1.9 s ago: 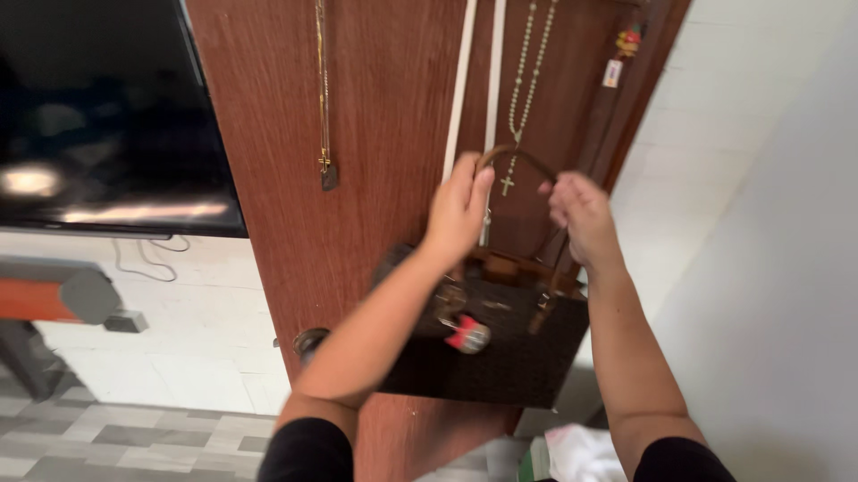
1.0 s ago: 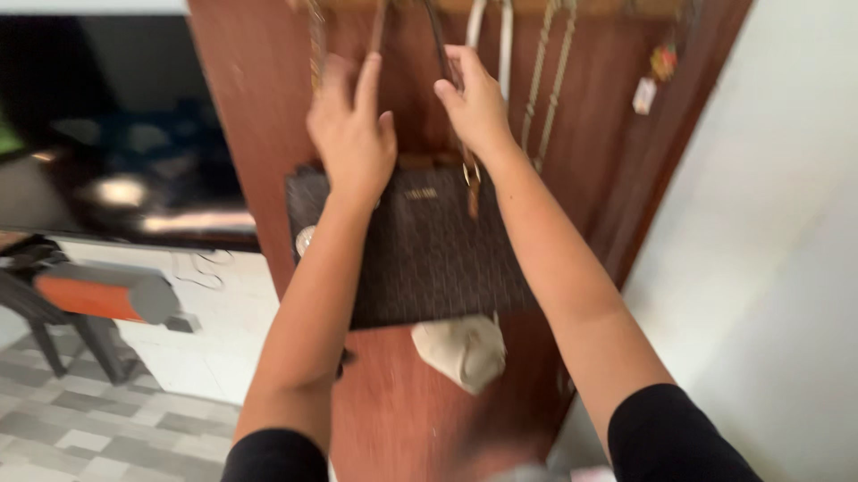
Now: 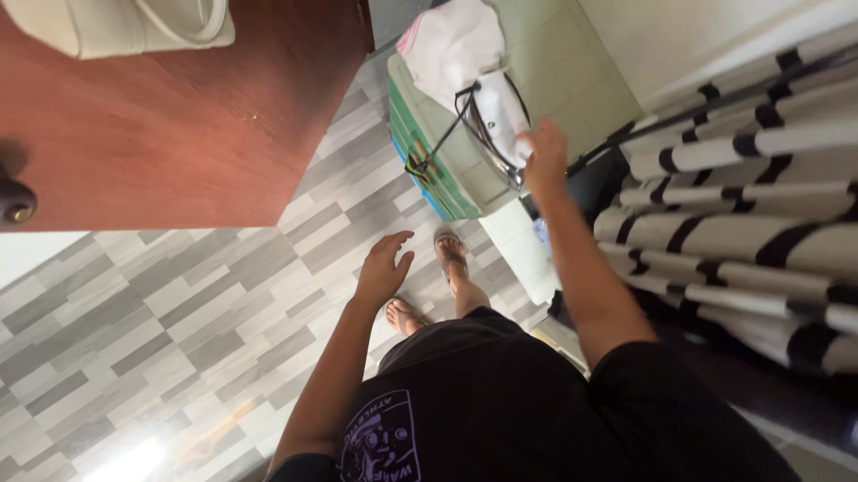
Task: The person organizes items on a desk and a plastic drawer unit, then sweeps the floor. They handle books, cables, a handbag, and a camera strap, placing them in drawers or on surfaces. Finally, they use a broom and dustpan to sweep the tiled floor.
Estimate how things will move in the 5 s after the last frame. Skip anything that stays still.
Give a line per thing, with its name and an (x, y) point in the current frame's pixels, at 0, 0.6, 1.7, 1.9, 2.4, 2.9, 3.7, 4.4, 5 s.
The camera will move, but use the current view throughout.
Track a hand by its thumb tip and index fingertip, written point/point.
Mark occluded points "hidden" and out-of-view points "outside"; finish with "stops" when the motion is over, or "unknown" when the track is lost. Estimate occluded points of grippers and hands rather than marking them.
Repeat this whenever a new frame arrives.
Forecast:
white clothes iron with cord: (501, 123) (501, 133) (491, 309) (518, 272) (538, 233) (548, 215) (554, 207) hidden hidden
white cloth with pink trim: (449, 47) (449, 47) (449, 47) (449, 47) (449, 47) (449, 47) (449, 47) (449, 47) (457, 28)
left hand: (411, 254)/(410, 232) (456, 161)/(449, 144) (408, 376)/(404, 360) (422, 372)/(418, 359) (454, 365)/(451, 353) (461, 357)/(457, 346) (456, 354)/(453, 343) (409, 336)/(404, 322) (411, 196)/(406, 185)
right hand: (534, 154)/(519, 135) (515, 119)/(508, 114) (503, 306)/(510, 303) (522, 270)/(531, 265) (538, 237)/(557, 233) (564, 195)/(572, 194) (513, 235)/(531, 211) (486, 222)/(489, 213) (475, 44)/(475, 24)

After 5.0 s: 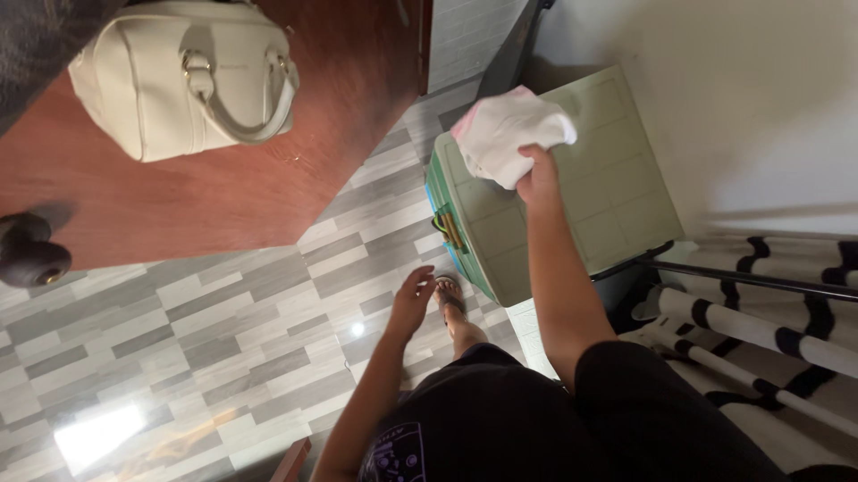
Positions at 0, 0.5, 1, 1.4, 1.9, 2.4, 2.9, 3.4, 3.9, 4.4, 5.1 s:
white cloth with pink trim: (509, 134) (379, 272) (323, 276) (320, 284) (429, 248) (442, 250) hidden hidden hidden hidden hidden
green plastic drawer: (456, 228) (456, 228) (454, 229) (394, 260) (373, 266) (374, 267) (451, 232) (460, 228) stops
left hand: (432, 282)/(430, 268) (325, 246)/(373, 234) (320, 289)/(317, 266) (309, 297)/(310, 269) (414, 282)/(398, 237) (433, 264)/(441, 251) (387, 281)/(391, 265) (432, 278)/(436, 265) (435, 304)/(441, 295) outside/(457, 480) outside
right hand: (524, 153)/(528, 131) (408, 294)/(387, 261) (434, 245)/(457, 221) (353, 287)/(376, 260) (339, 294)/(353, 272) (344, 289)/(343, 274) (430, 247)/(449, 224) (424, 244)/(420, 229) (470, 335)/(471, 337) outside outside

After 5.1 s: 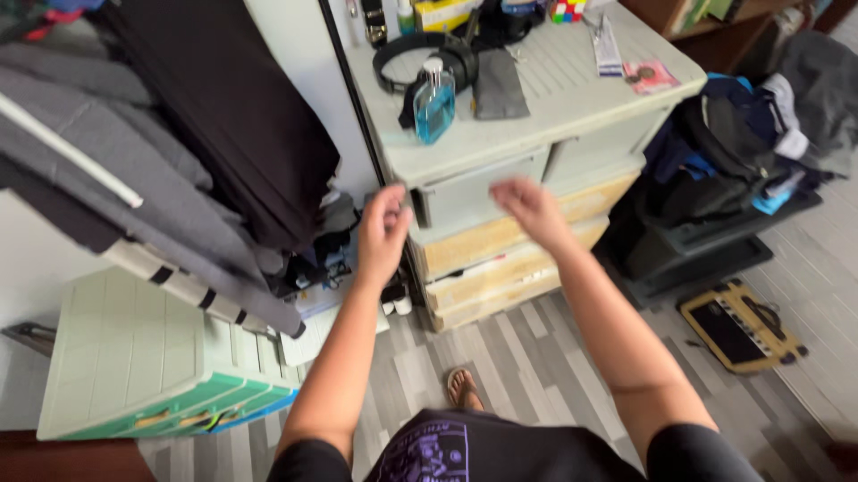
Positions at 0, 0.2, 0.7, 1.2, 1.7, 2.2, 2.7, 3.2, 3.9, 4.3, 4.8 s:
black over-ear headphones: (432, 60) (432, 60) (423, 53) outside outside outside stops
blue glass perfume bottle: (433, 107) (433, 107) (432, 101) (433, 101) (433, 101) (437, 95) (401, 28) (394, 6) (396, 17) stops
black camera head strap: (507, 24) (507, 24) (507, 24) (507, 24) (507, 24) (507, 24) (507, 24) (507, 24) outside outside (444, 174)
left hand: (406, 217)/(399, 196) (403, 119)/(393, 103) (446, 113)/(418, 81) (453, 108)/(420, 77) (450, 115)/(419, 76) (450, 107)/(413, 89) (416, 56)/(375, 33) (408, 44)/(375, 12) (472, 36)/(457, 4) (535, 4)/outside (400, 150)/(387, 122)
right hand: (499, 197)/(493, 190) (486, 96)/(485, 73) (453, 84)/(433, 49) outside outside (448, 97)/(432, 82) (396, 20)/outside (394, 15)/outside outside outside (486, 142)/(443, 132)

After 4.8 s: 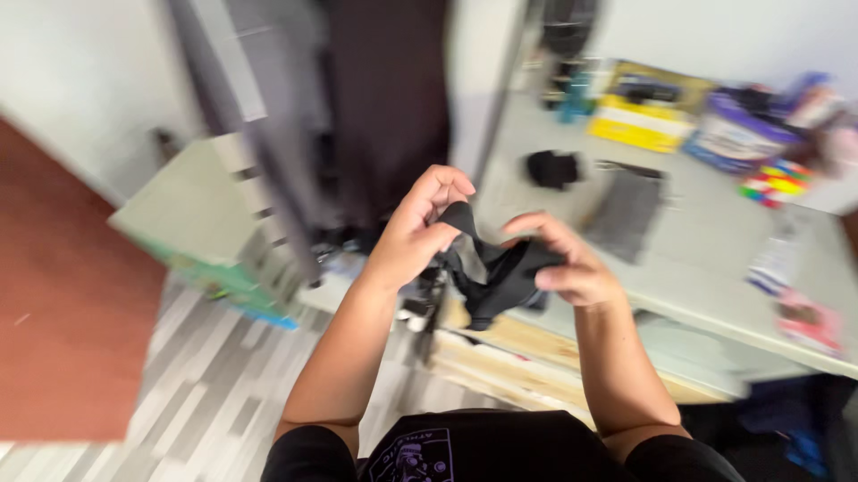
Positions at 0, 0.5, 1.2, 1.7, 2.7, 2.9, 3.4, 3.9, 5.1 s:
black camera head strap: (493, 270) (175, 265) (68, 66) outside outside outside outside outside hidden
black clothes hanger: hidden hidden hidden outside (161, 25) (172, 139) (372, 44) outside hidden
gray drawstring pouch: (625, 212) (625, 212) (625, 212) (625, 212) (625, 212) (625, 212) (625, 212) (625, 212) (669, 229)
left hand: (460, 226)/(466, 195) (115, 321)/(108, 302) outside/(22, 14) outside outside outside (129, 166)/(147, 166) (266, 217)/(285, 213) (651, 187)/(644, 174)
right hand: (545, 280)/(517, 237) (172, 230)/(165, 219) (109, 59)/(107, 52) outside (113, 110)/(125, 95) (110, 204)/(101, 202) (353, 119)/(376, 105) outside (699, 263)/(708, 243)

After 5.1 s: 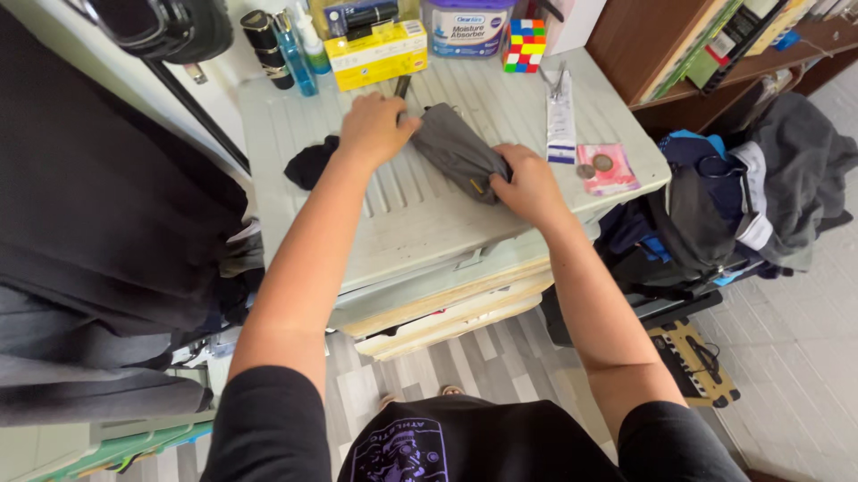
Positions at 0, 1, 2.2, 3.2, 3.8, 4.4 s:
gray drawstring pouch: (459, 151) (475, 180) (462, 147) (460, 46) (462, 30) (465, 34)
long white and blue packet: (560, 120) (560, 120) (560, 120) (560, 120) (523, 134) (533, 129)
left hand: (416, 123)/(403, 112) (444, 211)/(447, 201) (398, 118)/(408, 111) (465, 10)/outside (480, 12)/outside (468, 55)/outside
right hand: (495, 177)/(491, 153) (435, 203)/(510, 122) (573, 117)/(565, 120) (566, 83)/(570, 70) (536, 99)/(541, 83) (563, 100)/(548, 72)

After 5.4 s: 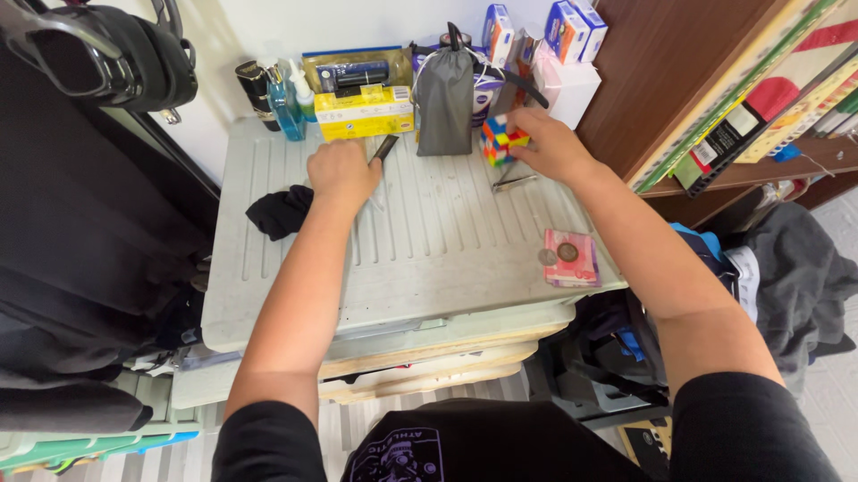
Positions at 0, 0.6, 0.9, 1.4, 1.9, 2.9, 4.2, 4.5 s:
long white and blue packet: hidden (395, 206) (418, 213) (424, 229) (430, 230) (351, 250) hidden hidden
metal nail clipper: (512, 179) (512, 179) (512, 179) (512, 179) (498, 203) (327, 144) (354, 94) (354, 94)
pink banknote with coins: (570, 257) (570, 257) (568, 207) (566, 146) (550, 156) stops
small black fabric bundle: (279, 212) (279, 212) (279, 212) (279, 212) (279, 212) (279, 212) (341, 144) (324, 143)
left hand: (377, 164)/(357, 155) (403, 161)/(385, 146) (435, 165)/(420, 158) (442, 187)/(433, 176) (443, 200)/(449, 169) (335, 185)/(337, 154) (334, 159)/(334, 113) (304, 147)/(305, 109)
right hand: (513, 154)/(513, 133) (519, 182)/(521, 156) (544, 285)/(532, 251) (541, 173)/(535, 150) (485, 212)/(490, 194) (346, 144)/(338, 140) (382, 152)/(386, 144) (390, 178)/(396, 172)

